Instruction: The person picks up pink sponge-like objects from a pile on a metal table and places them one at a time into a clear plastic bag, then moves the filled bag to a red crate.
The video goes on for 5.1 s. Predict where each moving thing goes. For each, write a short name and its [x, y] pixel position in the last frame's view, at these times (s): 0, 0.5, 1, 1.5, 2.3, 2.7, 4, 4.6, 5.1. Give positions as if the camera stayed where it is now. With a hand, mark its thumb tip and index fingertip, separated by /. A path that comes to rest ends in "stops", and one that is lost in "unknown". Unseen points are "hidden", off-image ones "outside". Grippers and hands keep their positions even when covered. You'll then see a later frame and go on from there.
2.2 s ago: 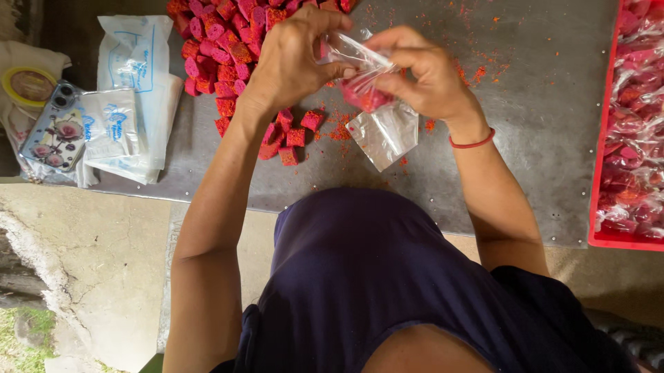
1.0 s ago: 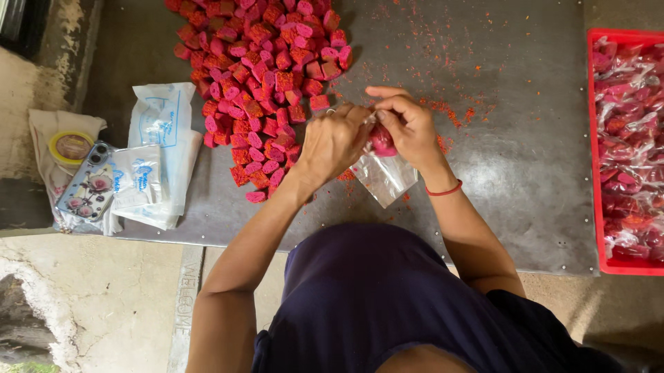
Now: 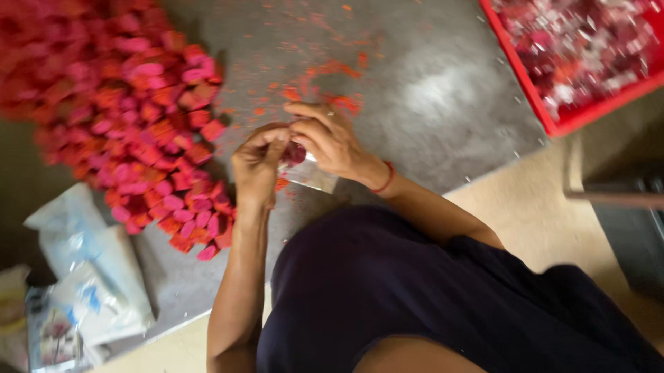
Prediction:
clear plastic bag filled with pink pieces: [294, 151] [413, 107] [564, 68] hidden hidden hidden hidden hidden hidden
clear plastic bag: [313, 174] [313, 174] [315, 155] [319, 141] [301, 153] [239, 161] [199, 174] [226, 167] [260, 147]
handful of pink sponge-like pieces: hidden hidden hidden hidden hidden hidden [225, 97] [274, 155] [263, 142]
left hand: [286, 137]/[292, 133] [301, 148]/[285, 133] [290, 156]/[285, 151] [308, 116]/[304, 113] [282, 138]/[283, 150] [261, 157]/[267, 162] [217, 177]/[193, 165] [244, 176]/[220, 145] [265, 160]/[241, 133]
right hand: [296, 136]/[298, 127] [441, 96]/[439, 97] [564, 61]/[560, 59] [321, 118]/[312, 103] [304, 117]/[310, 121] [268, 159]/[272, 150] [229, 106]/[210, 91] [252, 139]/[250, 148] [275, 134]/[265, 135]

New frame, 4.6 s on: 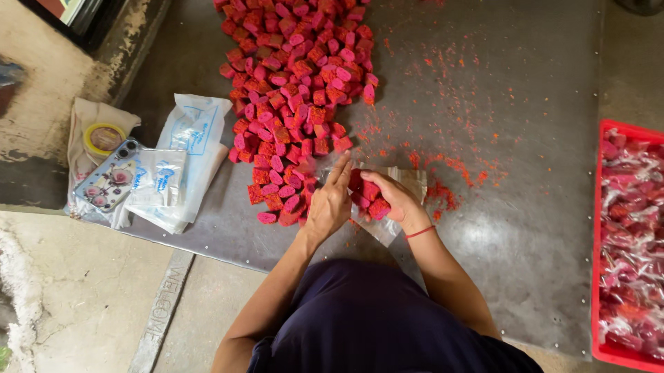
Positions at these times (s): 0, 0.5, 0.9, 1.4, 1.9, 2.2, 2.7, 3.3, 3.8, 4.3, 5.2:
clear plastic bag: [338, 178] [368, 183] [373, 170] [371, 144] [362, 163] [357, 159] [344, 158] [340, 157] [351, 152] [390, 170] [391, 191]
handful of pink sponge-like pieces: [368, 196] [375, 182] [374, 169] [369, 145] [361, 162] [357, 158] [343, 160] [338, 158] [349, 158] [389, 176] [389, 193]
left hand: [341, 194]/[347, 160] [360, 194]/[363, 163] [367, 177]/[371, 145] [368, 153]/[369, 116] [361, 176]/[373, 144] [352, 168]/[369, 135] [347, 168]/[351, 134] [338, 170]/[351, 144] [342, 149]/[342, 124] [362, 150]/[362, 147] [389, 188]/[394, 180]
right hand: [365, 173]/[354, 177] [390, 184]/[381, 178] [388, 179]/[383, 169] [382, 176]/[373, 150] [370, 162]/[365, 156] [361, 157]/[362, 149] [337, 148]/[349, 146] [344, 173]/[353, 165] [364, 161]/[367, 159] [406, 162]/[401, 152] [391, 187]/[391, 178]

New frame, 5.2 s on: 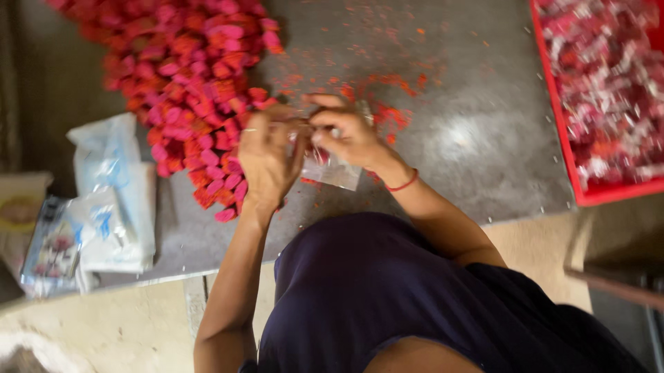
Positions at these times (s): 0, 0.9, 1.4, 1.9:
clear plastic bag: [314, 140] [538, 140] [570, 158] [587, 143]
handful of pink sponge-like pieces: [314, 143] [534, 141] [566, 157] hidden
clear plastic bag: [334, 166] [334, 166] [339, 140] [330, 134]
left hand: [308, 139]/[307, 129] [327, 148]/[326, 139] [321, 152]/[318, 141] [312, 141]/[312, 131]
right hand: [318, 135]/[312, 126] [557, 153]/[553, 145] [572, 169]/[580, 164] [584, 147]/[578, 151]

